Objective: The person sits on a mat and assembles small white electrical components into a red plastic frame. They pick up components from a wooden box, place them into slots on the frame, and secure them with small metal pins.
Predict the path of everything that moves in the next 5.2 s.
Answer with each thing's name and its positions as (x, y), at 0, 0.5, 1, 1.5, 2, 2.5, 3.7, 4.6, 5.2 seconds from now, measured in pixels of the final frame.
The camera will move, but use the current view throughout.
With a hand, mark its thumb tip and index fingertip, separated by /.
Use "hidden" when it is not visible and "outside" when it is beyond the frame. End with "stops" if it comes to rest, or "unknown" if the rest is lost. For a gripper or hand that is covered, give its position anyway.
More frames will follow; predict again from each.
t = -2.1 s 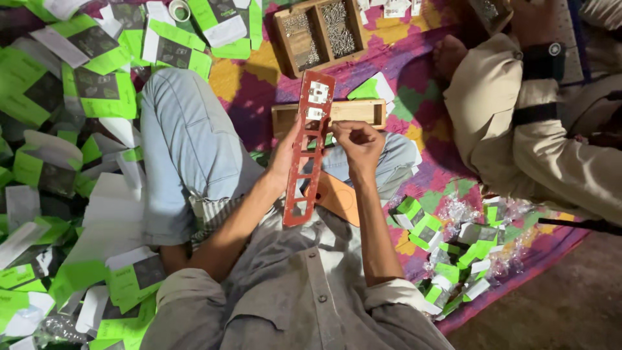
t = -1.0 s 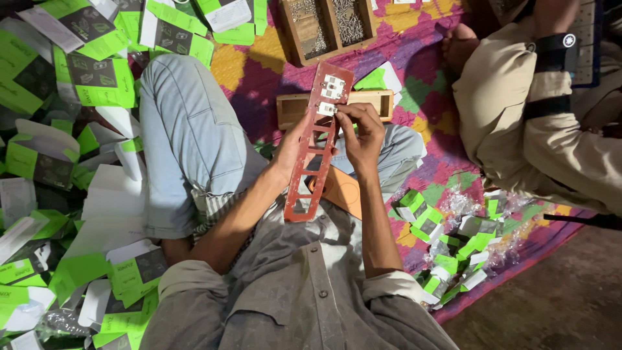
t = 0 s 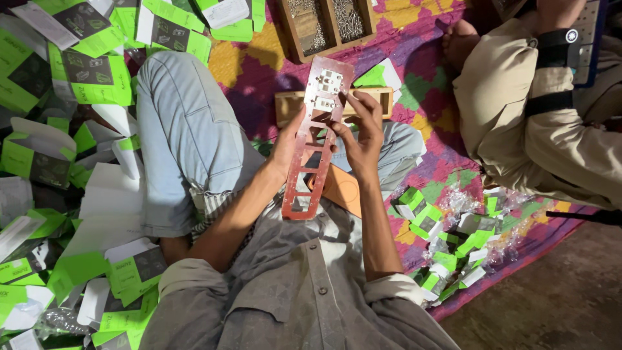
red slotted plastic frame: (316, 139) (315, 138) (315, 138) (315, 137) (314, 138) (298, 143) (338, 154) (359, 139) (344, 142)
left hand: (301, 105)/(332, 112) (298, 105)/(330, 110) (296, 105)/(327, 108) (295, 105)/(328, 108) (294, 106)/(327, 108) (282, 106)/(312, 107) (331, 134)/(334, 106) (334, 144)/(325, 130) (321, 137)/(305, 121)
right hand: (333, 126)/(346, 103) (329, 125)/(340, 121) (327, 126)/(339, 119) (326, 127)/(335, 107) (327, 128)/(335, 107) (319, 131)/(329, 110) (369, 137)/(350, 130) (336, 130)/(336, 117) (332, 104)/(331, 96)

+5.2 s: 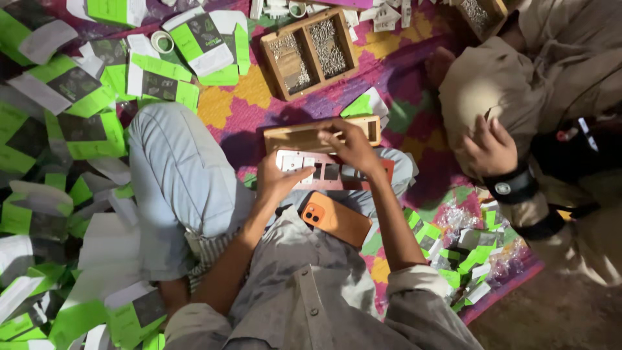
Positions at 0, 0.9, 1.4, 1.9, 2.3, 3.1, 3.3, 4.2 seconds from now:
small white switch: hidden hidden hidden hidden (376, 30) (344, 159) (335, 169) (325, 168)
left hand: (312, 168)/(295, 152) (307, 172)/(299, 165) (309, 168)/(298, 158) (309, 169)/(298, 161) (312, 164)/(301, 154) (314, 157)/(305, 147) (313, 156)/(306, 148) (317, 167)/(305, 153)

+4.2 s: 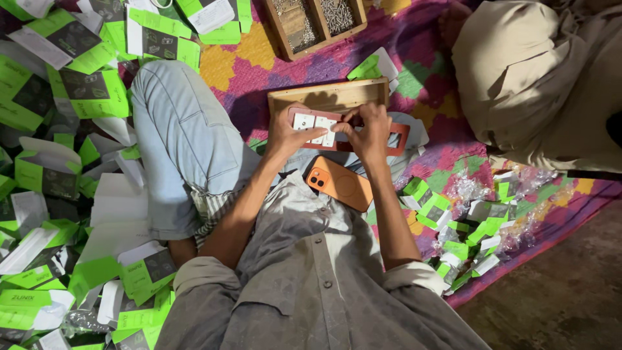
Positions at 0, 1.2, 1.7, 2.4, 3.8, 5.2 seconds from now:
left hand: (323, 132)/(311, 118) (326, 143)/(303, 109) (329, 138)/(304, 111) (329, 140)/(309, 115) (333, 136)/(310, 109) (335, 138)/(314, 109)
right hand: (329, 129)/(347, 121) (329, 146)/(336, 116) (335, 111)/(336, 92) (335, 17)/(332, 16) (345, 127)/(353, 117) (342, 123)/(342, 111)

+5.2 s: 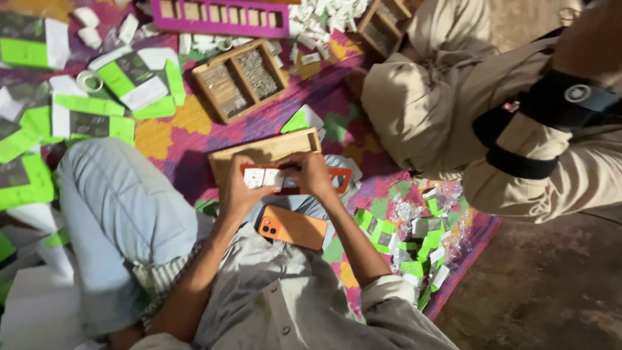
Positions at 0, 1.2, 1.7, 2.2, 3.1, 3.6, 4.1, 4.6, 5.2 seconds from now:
red slotted plastic frame: (295, 180) (316, 186) (237, 107) (199, 109) (197, 104) (199, 108) (213, 105) (225, 108) (228, 107)
small white switch: (279, 179) hidden hidden (217, 146) (218, 147) (220, 147) (229, 145) (235, 147) (236, 147)
left hand: (277, 187)/(253, 164) (284, 212)/(285, 174) (239, 158)/(235, 148) (186, 157)/(224, 138) (191, 155)/(229, 139) (193, 154)/(230, 140) (203, 149)/(238, 141) (209, 150)/(238, 145) (215, 151)/(239, 146)
right hand: (282, 173)/(280, 162) (293, 173)/(296, 166) (371, 125)/(371, 125) (241, 98)/(230, 88) (234, 93)/(236, 94) (226, 90)/(226, 79) (269, 128)/(273, 124) (258, 145)/(255, 142) (252, 146)/(251, 141)

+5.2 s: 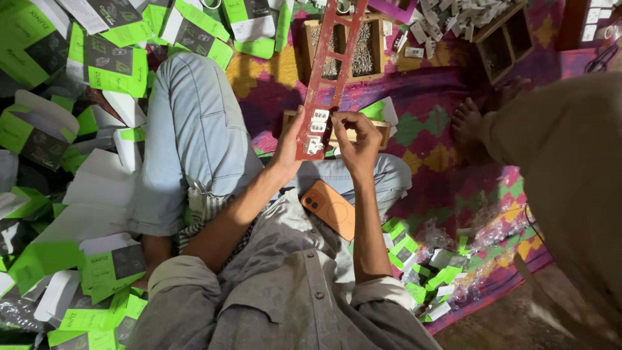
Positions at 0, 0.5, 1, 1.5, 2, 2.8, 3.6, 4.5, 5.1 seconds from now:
red slotted plastic frame: (329, 73) (328, 73) (328, 72) (327, 75) (326, 77) (323, 80) (324, 80) (324, 81) (362, 83)
small white switch: (320, 115) (319, 115) (319, 116) (318, 116) (317, 116) (316, 117) (317, 117) (317, 117) (336, 125)
left hand: (299, 110)/(320, 114) (297, 108)/(322, 114) (295, 109)/(320, 115) (295, 110)/(318, 115) (295, 110)/(318, 115) (292, 110)/(312, 112) (293, 111)/(316, 114) (292, 111)/(317, 115) (326, 132)/(310, 111)
right hand: (336, 120)/(336, 114) (334, 121)/(334, 112) (334, 119)/(335, 113) (332, 121)/(336, 114) (330, 120)/(336, 117) (325, 140)/(332, 117) (329, 133)/(336, 119) (323, 138)/(333, 124) (326, 144)/(337, 118)

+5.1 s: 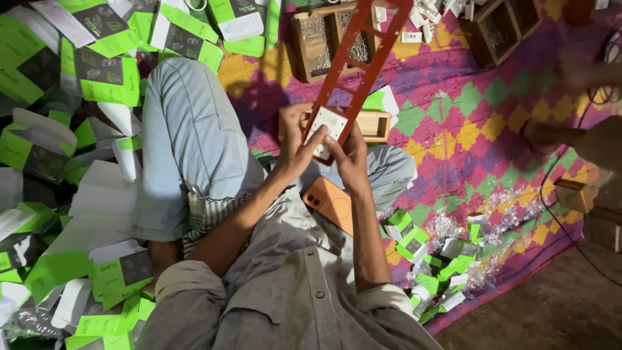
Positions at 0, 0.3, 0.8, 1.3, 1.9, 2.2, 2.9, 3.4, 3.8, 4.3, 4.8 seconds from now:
red slotted plastic frame: (357, 73) (301, 84) (306, 86) (310, 85) (310, 86) (311, 91) (321, 87) (332, 82) (314, 95) stops
small white switch: (333, 119) (313, 125) (312, 129) (311, 131) (312, 127) (313, 127) (316, 131) (318, 134) (311, 133) (311, 127) (313, 128)
left hand: (323, 127)/(306, 106) (323, 128)/(321, 116) (318, 135)/(317, 121) (319, 136)/(320, 121) (319, 132)/(318, 117) (318, 133)/(317, 118) (323, 137)/(322, 123) (324, 141)/(324, 128) (319, 136)/(318, 123) (327, 124)/(324, 110) (330, 122)/(328, 113)
right hand: (324, 138)/(335, 111) (323, 138)/(330, 106) (348, 46)/(342, 35) (354, 49)/(355, 42) (350, 105)/(352, 101) (335, 135)/(335, 134) (330, 132)/(333, 131) (329, 135)/(336, 127) (322, 128)/(334, 125) (321, 130)/(315, 132) (324, 127)/(316, 127)

